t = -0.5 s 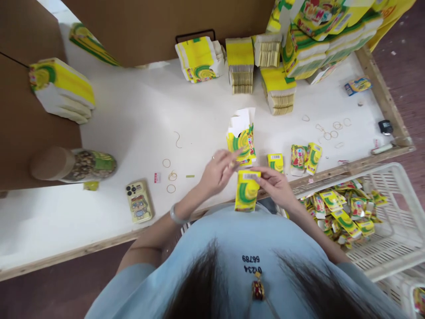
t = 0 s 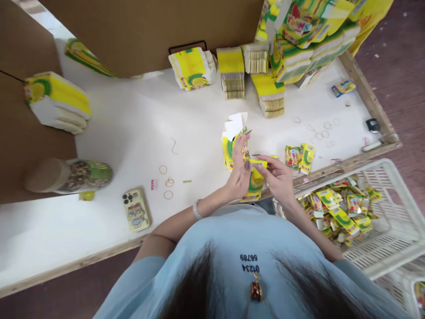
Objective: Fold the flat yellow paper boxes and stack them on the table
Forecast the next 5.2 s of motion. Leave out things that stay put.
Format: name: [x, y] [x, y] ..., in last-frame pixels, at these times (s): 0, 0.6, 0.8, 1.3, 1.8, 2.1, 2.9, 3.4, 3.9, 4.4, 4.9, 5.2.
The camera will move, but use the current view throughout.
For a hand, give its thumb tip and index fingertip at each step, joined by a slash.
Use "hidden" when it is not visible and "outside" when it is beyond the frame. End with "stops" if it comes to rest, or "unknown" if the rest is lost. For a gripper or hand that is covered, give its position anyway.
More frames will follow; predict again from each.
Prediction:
yellow paper box: [256, 177] [284, 152] [282, 154] [282, 154] [282, 154] [282, 154] [282, 154] [282, 154] [282, 154] [271, 141] hidden hidden
yellow paper box: [234, 144] [234, 137] [234, 130] [261, 167] [259, 165] [249, 171] [241, 201] [242, 200] hidden hidden hidden hidden
folded yellow paper box: [273, 161] [273, 161] [273, 161] [273, 161] [273, 161] [273, 161] [273, 161] [273, 161] [279, 168] [272, 167] [318, 188] hidden
folded colorful paper box: [292, 158] [292, 158] [292, 158] [292, 158] [292, 158] [292, 158] [292, 158] [292, 158] [292, 158] [292, 158] [339, 176] hidden
folded yellow paper box: [307, 158] [307, 158] [307, 158] [307, 158] [307, 158] [307, 158] [307, 158] [307, 158] [307, 158] [301, 151] [364, 167] hidden
left hand: [248, 171]/[252, 141] [233, 119]/[225, 118] [231, 109]/[226, 113] [253, 200]/[247, 149] [250, 193]/[242, 157] [238, 178]/[245, 165] [231, 188]/[242, 171] [237, 186]/[243, 171] [273, 179]/[274, 162] [277, 151]/[265, 132] unknown
right hand: [253, 168]/[252, 160] [276, 151]/[284, 138] [262, 146]/[271, 126] [262, 165]/[250, 152] [252, 163]/[241, 156] [256, 161]/[265, 149] [247, 204]/[243, 186] [247, 197]/[240, 178] [342, 179]/[350, 174] [293, 143]/[301, 146] [338, 165]/[346, 156] [371, 206]/[386, 206]

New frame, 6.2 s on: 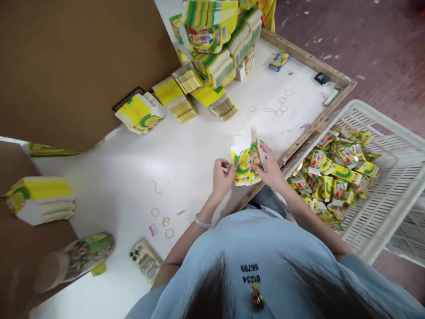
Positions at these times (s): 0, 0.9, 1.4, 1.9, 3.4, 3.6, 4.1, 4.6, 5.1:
yellow paper box: hidden [260, 150] [254, 163] [254, 157] [240, 206] [241, 205] [280, 187] hidden hidden
yellow paper box: hidden hidden hidden hidden [253, 152] [253, 152] [253, 152] [252, 140] [255, 154]
left hand: [236, 164]/[230, 163] [249, 166]/[245, 163] [251, 179]/[250, 179] [253, 190]/[251, 158] [234, 190]/[238, 173] [236, 190]/[238, 174] [243, 149]/[245, 140] [253, 108]/[246, 112] [248, 167]/[248, 124]
right hand: [249, 163]/[259, 144] [275, 144]/[272, 156] [255, 159]/[257, 151] [252, 162]/[241, 152] [243, 204]/[237, 186] [242, 201]/[235, 182] [289, 173]/[281, 168] [302, 152]/[315, 133] [267, 150]/[263, 132]

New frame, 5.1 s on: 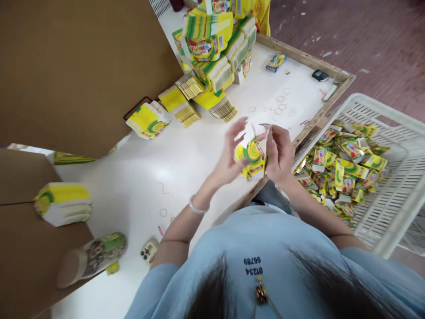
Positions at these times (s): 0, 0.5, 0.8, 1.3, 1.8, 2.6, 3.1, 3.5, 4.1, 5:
yellow paper box: [254, 149] [252, 159] [249, 180] [251, 200] [250, 198] [320, 170] stops
yellow paper box: hidden hidden hidden [251, 148] [251, 148] [251, 144] [257, 135] [261, 153] [254, 179] [252, 196]
left hand: [247, 160]/[246, 121] [244, 164]/[251, 160] [241, 183]/[235, 160] [237, 186]/[246, 171] [242, 185]/[245, 169] [254, 122]/[245, 123] [240, 114]/[249, 113] [263, 174]/[266, 144] [247, 183]/[242, 160] [242, 182]/[243, 163]
right hand: [264, 144]/[261, 128] [258, 149]/[256, 149] [254, 172]/[254, 163] [254, 197]/[248, 182] [252, 193]/[243, 177] [322, 156]/[336, 142] [251, 137]/[256, 123] [273, 143]/[263, 140] [261, 171]/[260, 166] [252, 194]/[245, 179]

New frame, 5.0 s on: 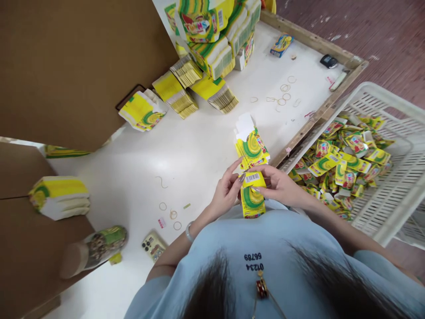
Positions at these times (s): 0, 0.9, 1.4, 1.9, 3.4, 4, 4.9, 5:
yellow paper box: [252, 143] [250, 135] [243, 144] [251, 149] [231, 184] [236, 196] [240, 195] [240, 195]
left hand: [243, 178]/[243, 158] [245, 101]/[240, 108] [240, 160]/[237, 120] [251, 182]/[251, 143] [222, 175]/[219, 156] [226, 181]/[224, 166] [232, 181]/[238, 174] [232, 181]/[236, 169]
right hand: [253, 191]/[245, 175] [286, 144]/[295, 123] [255, 139]/[246, 126] [254, 149]/[234, 131] [233, 164]/[232, 161] [239, 176]/[235, 175] [241, 191]/[233, 178] [242, 188]/[231, 180]

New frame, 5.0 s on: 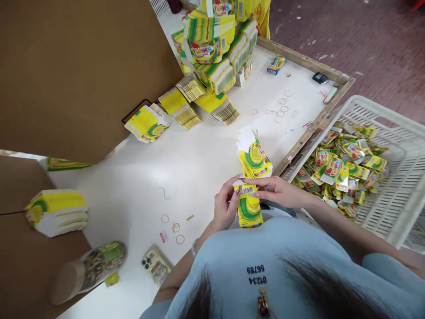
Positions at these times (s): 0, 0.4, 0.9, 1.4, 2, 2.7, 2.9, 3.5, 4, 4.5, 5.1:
yellow paper box: [248, 205] [331, 168] hidden hidden hidden hidden hidden hidden hidden hidden hidden
yellow paper box: [254, 154] [252, 154] [260, 142] [262, 156] [246, 178] [248, 206] [248, 205] [337, 178] hidden hidden hidden
yellow paper box: hidden hidden hidden hidden hidden [253, 154] [253, 154] [253, 154] [253, 143] [248, 160] [252, 165]
left hand: [239, 191]/[241, 179] [248, 132]/[240, 124] [240, 124]/[239, 128] [262, 186]/[249, 149] [239, 182]/[228, 162] [236, 191]/[243, 179] [238, 191]/[240, 176] [251, 137]/[238, 123] [234, 121]/[230, 130] [245, 170]/[248, 163] [257, 186]/[248, 164]
right hand: [249, 197]/[238, 190] [338, 157]/[354, 143] [250, 152]/[257, 126] [263, 155]/[252, 147] [253, 173]/[254, 162] [249, 207]/[242, 185] [247, 200]/[239, 184] [335, 154]/[343, 143] [252, 149]/[255, 128] [251, 152]/[252, 140] [255, 156]/[254, 151]

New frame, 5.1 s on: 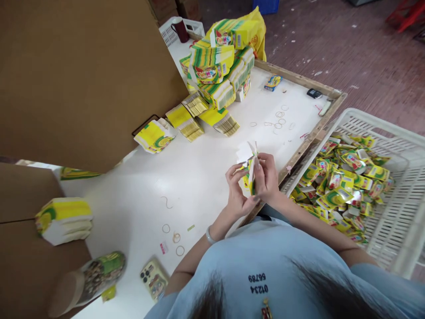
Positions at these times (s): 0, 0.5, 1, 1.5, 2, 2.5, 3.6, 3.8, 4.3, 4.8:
yellow paper box: [252, 174] [254, 171] [247, 181] [250, 211] [250, 213] [267, 204] hidden hidden hidden hidden
yellow paper box: hidden hidden hidden [253, 164] [253, 164] [253, 164] [261, 168] [262, 167] [253, 184] [251, 211]
left hand: [257, 195]/[248, 173] [257, 191]/[253, 166] [241, 186]/[233, 168] [236, 200]/[237, 186] [241, 199]/[243, 184] [240, 174]/[244, 162] [266, 201]/[253, 155] [263, 197]/[260, 165] [247, 189]/[250, 180] [242, 201]/[242, 192]
right hand: [254, 165]/[253, 161] [262, 166]/[249, 158] [254, 174]/[258, 162] [255, 191]/[251, 190] [249, 212]/[241, 194] [278, 186]/[268, 184] [265, 166]/[256, 152] [264, 166]/[252, 156] [256, 180]/[263, 167] [257, 195]/[251, 190]

